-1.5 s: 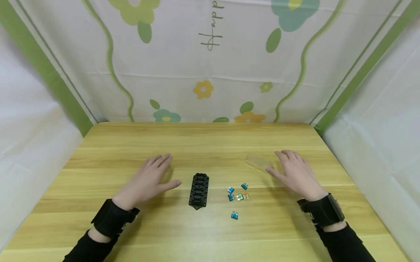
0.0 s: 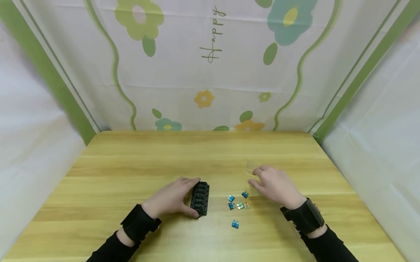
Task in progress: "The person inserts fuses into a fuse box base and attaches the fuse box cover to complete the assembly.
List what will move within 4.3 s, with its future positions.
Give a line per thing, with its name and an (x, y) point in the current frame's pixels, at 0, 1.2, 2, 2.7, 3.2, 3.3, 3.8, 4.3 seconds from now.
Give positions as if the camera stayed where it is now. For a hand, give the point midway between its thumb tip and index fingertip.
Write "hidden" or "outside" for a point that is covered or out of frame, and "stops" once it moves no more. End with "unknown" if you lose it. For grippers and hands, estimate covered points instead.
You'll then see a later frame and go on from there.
right hand: (252, 179) (245, 196) (247, 197) stops

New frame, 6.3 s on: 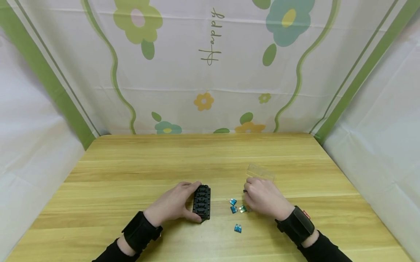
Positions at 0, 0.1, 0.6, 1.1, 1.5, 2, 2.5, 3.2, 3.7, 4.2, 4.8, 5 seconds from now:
blue blade fuse: (245, 191) (245, 191) (241, 188) (237, 185) (228, 182) (219, 180) (209, 179) (204, 180) (202, 183) stops
right hand: (250, 196) (250, 196) (243, 193) (238, 191) (228, 186) (218, 185) (207, 183) (204, 183) (201, 185) stops

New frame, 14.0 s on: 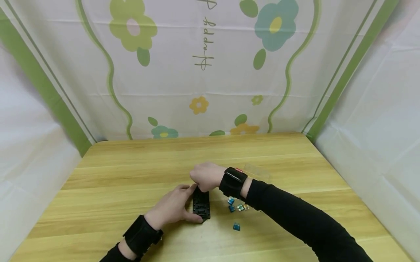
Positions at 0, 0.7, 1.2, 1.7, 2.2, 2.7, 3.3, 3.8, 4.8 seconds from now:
right hand: (200, 185) (199, 188) (201, 186) (201, 186) (201, 186) (202, 185) (210, 181) (221, 184) (226, 194)

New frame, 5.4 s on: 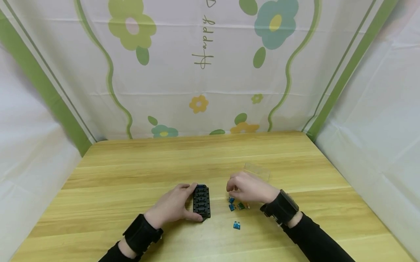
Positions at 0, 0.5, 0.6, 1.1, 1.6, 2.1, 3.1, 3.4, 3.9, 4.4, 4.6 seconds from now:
right hand: (228, 196) (232, 198) (232, 198) (233, 199) (232, 202) (231, 204) (230, 201) stops

